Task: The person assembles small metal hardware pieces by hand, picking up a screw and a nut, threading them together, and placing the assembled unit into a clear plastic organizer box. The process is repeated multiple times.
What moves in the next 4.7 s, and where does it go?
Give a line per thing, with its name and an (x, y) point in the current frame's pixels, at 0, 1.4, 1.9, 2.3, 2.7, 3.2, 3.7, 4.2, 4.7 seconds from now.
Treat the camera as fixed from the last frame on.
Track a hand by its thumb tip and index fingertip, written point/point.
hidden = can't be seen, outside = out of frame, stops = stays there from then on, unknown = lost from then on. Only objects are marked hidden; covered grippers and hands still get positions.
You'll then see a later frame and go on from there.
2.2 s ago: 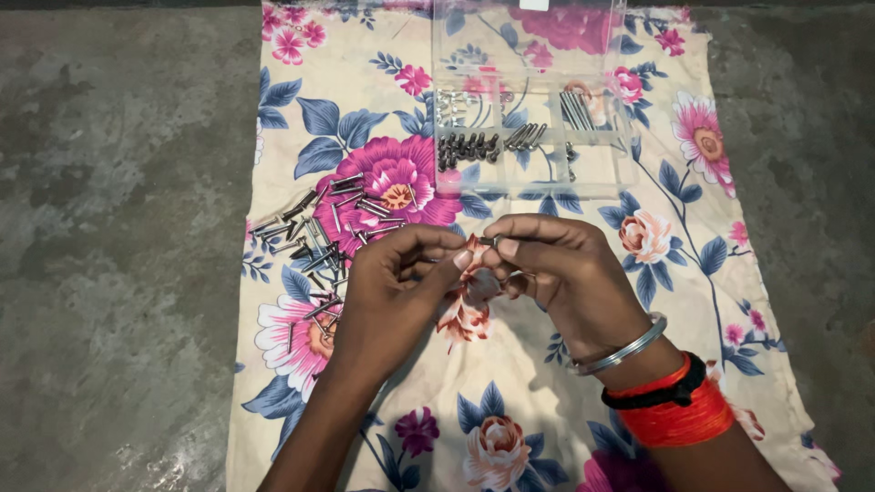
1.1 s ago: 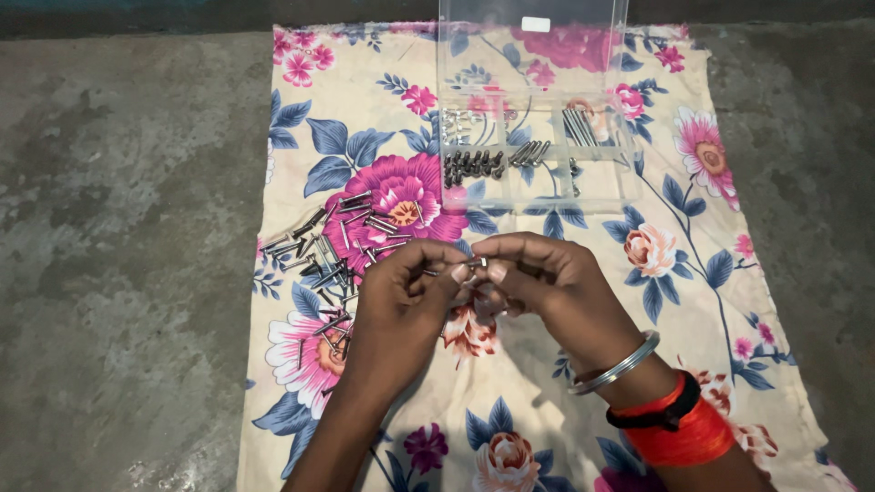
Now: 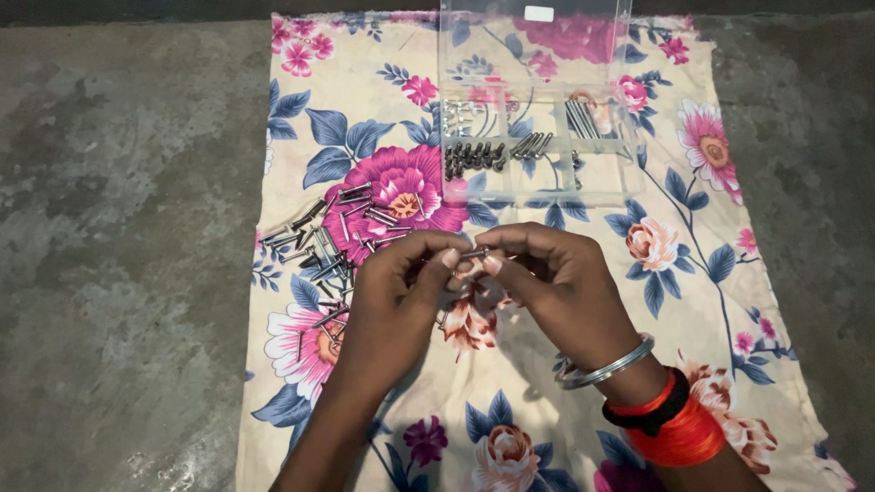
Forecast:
left hand: (453, 257)/(467, 249) (455, 267)/(462, 260) (458, 263)/(465, 258) (464, 265)/(471, 272) (471, 270)/(475, 280) (466, 276)/(475, 269) (467, 282)/(473, 270) (466, 280)/(469, 268) (467, 273)/(475, 255)

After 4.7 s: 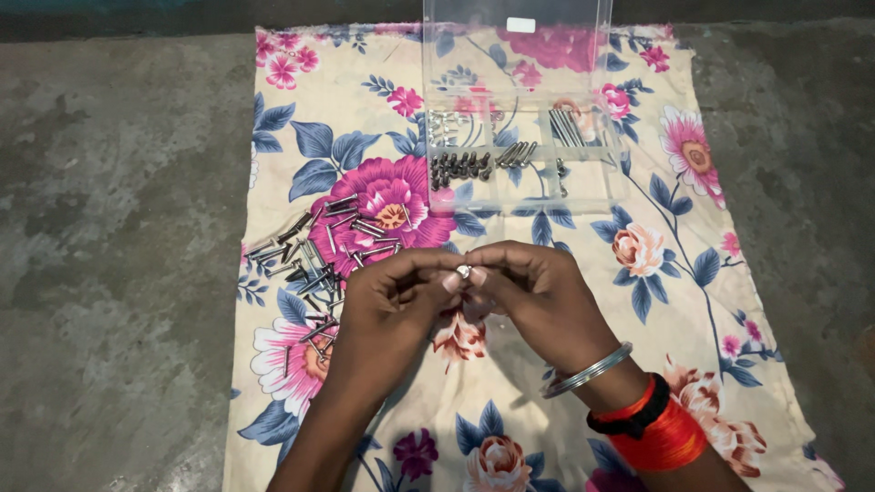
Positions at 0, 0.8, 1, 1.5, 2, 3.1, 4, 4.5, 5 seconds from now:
short dark metal screw: (463, 271) (459, 270) (460, 269) (460, 263) (461, 266) (458, 261) (498, 237) (466, 179) (464, 162)
small metal nut: (463, 271) (459, 270) (458, 269) (454, 264) (459, 266) (453, 261) (494, 237) hidden hidden
left hand: (457, 282)/(465, 264) (463, 287)/(466, 269) (462, 287)/(466, 267) (449, 281)/(453, 266) (454, 278)/(460, 272) (447, 278)/(449, 271) (429, 268)/(415, 255) (427, 268)/(403, 243) (426, 270)/(405, 254)
right hand: (474, 273)/(460, 264) (475, 277)/(463, 268) (477, 277)/(464, 265) (479, 268)/(466, 259) (478, 269)/(467, 264) (479, 268)/(467, 254) (516, 231)/(514, 230) (481, 175)/(467, 170) (475, 165)/(465, 152)

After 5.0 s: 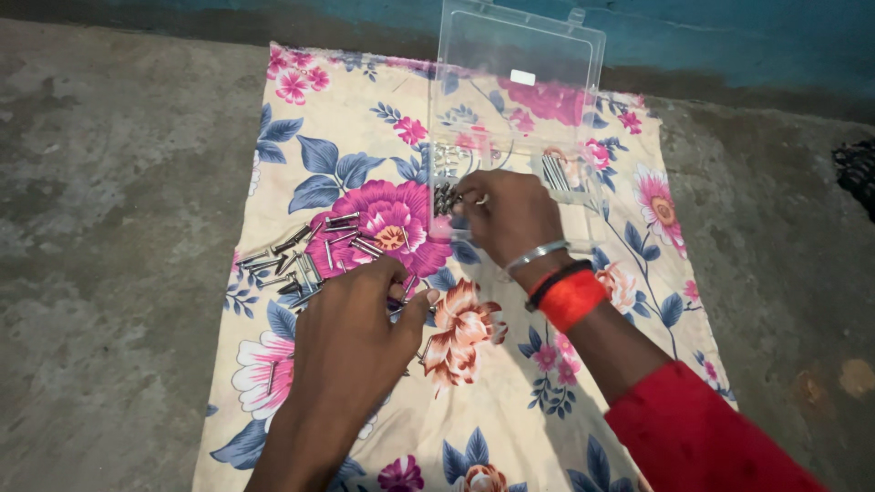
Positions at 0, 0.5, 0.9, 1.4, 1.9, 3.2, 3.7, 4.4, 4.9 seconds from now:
left hand: (422, 299)/(400, 282) (378, 265)/(359, 242) (265, 258)/(265, 246) (277, 274)/(273, 263) (323, 258)/(325, 238) (360, 302)/(344, 295) (369, 293)/(349, 294) (435, 329)/(432, 312) (384, 360)/(386, 354)
right hand: (468, 203)/(460, 190) (537, 333)/(538, 323) (511, 328)/(513, 315) (498, 328)/(503, 318) (492, 331)/(497, 316) (472, 349)/(477, 338) (472, 349)/(478, 335) (474, 347)/(476, 332) (474, 339)/(481, 327)

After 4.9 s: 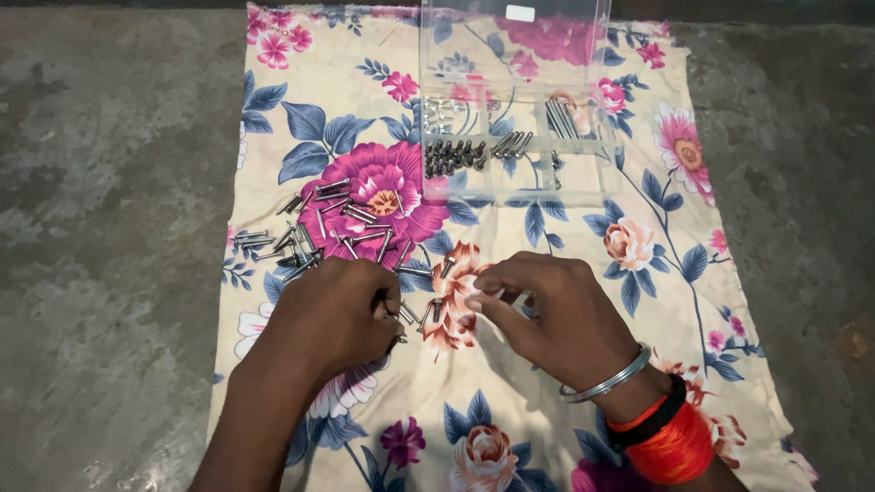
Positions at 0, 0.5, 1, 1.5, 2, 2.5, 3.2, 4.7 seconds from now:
short dark metal screw: hidden (426, 286) (464, 258) (478, 248) (479, 253) (472, 253) (479, 257) hidden
left hand: (382, 323)/(385, 318) (415, 295)/(419, 294) (451, 269)/(458, 261) (464, 256)/(470, 251) (468, 265)/(472, 255) (458, 265)/(464, 245) (468, 264)/(469, 263) (471, 271)/(477, 270)
right hand: (473, 300)/(482, 288) (465, 316)/(462, 302) (487, 279)/(478, 256) (495, 265)/(483, 237) (493, 261)/(489, 250) (490, 261)/(489, 247) (495, 261)/(486, 255) (480, 276)/(477, 252)

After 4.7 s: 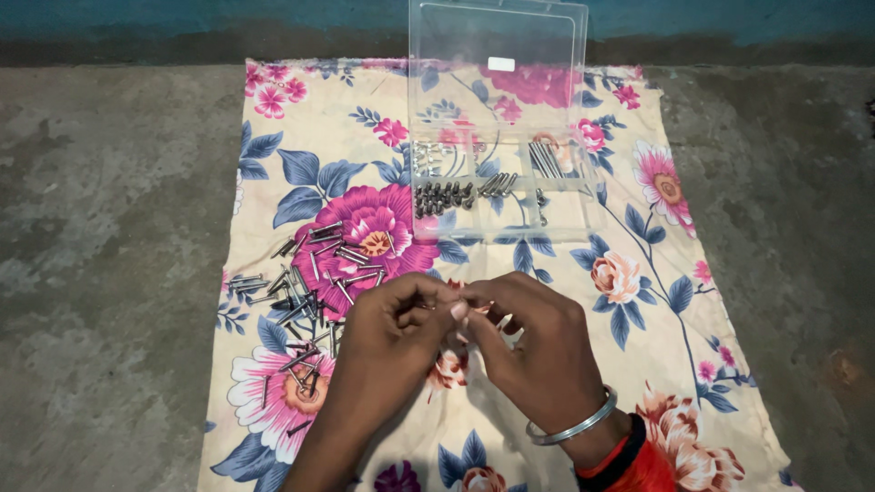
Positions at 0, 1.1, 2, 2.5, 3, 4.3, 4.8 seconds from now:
left hand: (459, 309)/(465, 307) (444, 295)/(451, 296) (447, 294)/(449, 302) (450, 291)/(451, 297) (454, 298)/(457, 298) (432, 284)/(453, 283) (447, 300)/(451, 271)
right hand: (467, 314)/(463, 291) (474, 310)/(464, 282) (483, 287)/(472, 264) (473, 302)/(463, 279) (464, 308)/(461, 274) (477, 290)/(470, 282) (484, 281)/(470, 283)

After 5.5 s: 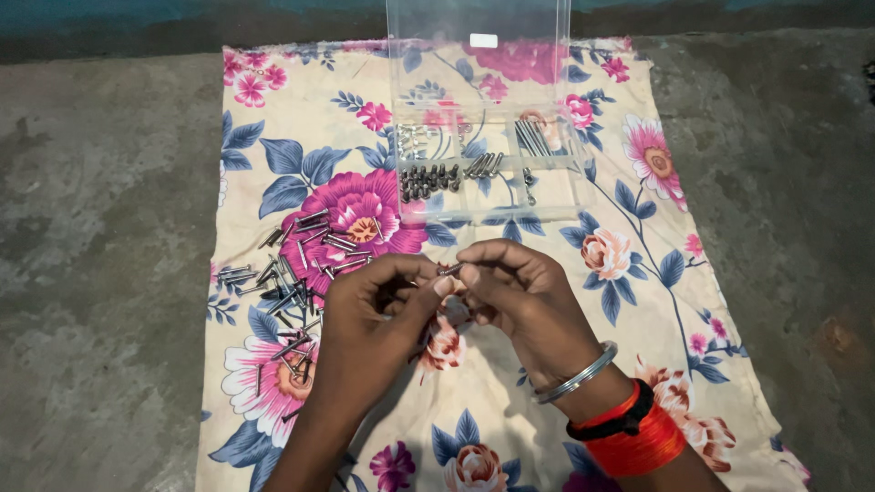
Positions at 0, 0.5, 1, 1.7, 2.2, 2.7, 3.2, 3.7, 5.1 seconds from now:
short dark metal screw: (450, 269) (455, 268) (451, 272) (453, 269) (448, 272) (469, 257) (449, 185) hidden hidden
left hand: (445, 289)/(444, 283) (443, 298)/(445, 267) (444, 288)/(446, 278) (449, 295)/(446, 273) (445, 289)/(445, 277) (447, 293)/(436, 269) (438, 298)/(420, 261) (437, 298)/(423, 264) (319, 258)/(318, 234)
right hand: (469, 272)/(462, 261) (478, 265)/(466, 275) (472, 270)/(456, 276) (476, 275)/(460, 285) (466, 279)/(449, 285) (486, 265)/(481, 260) (460, 188)/(451, 182) (460, 186)/(448, 182) (469, 293)/(460, 277)

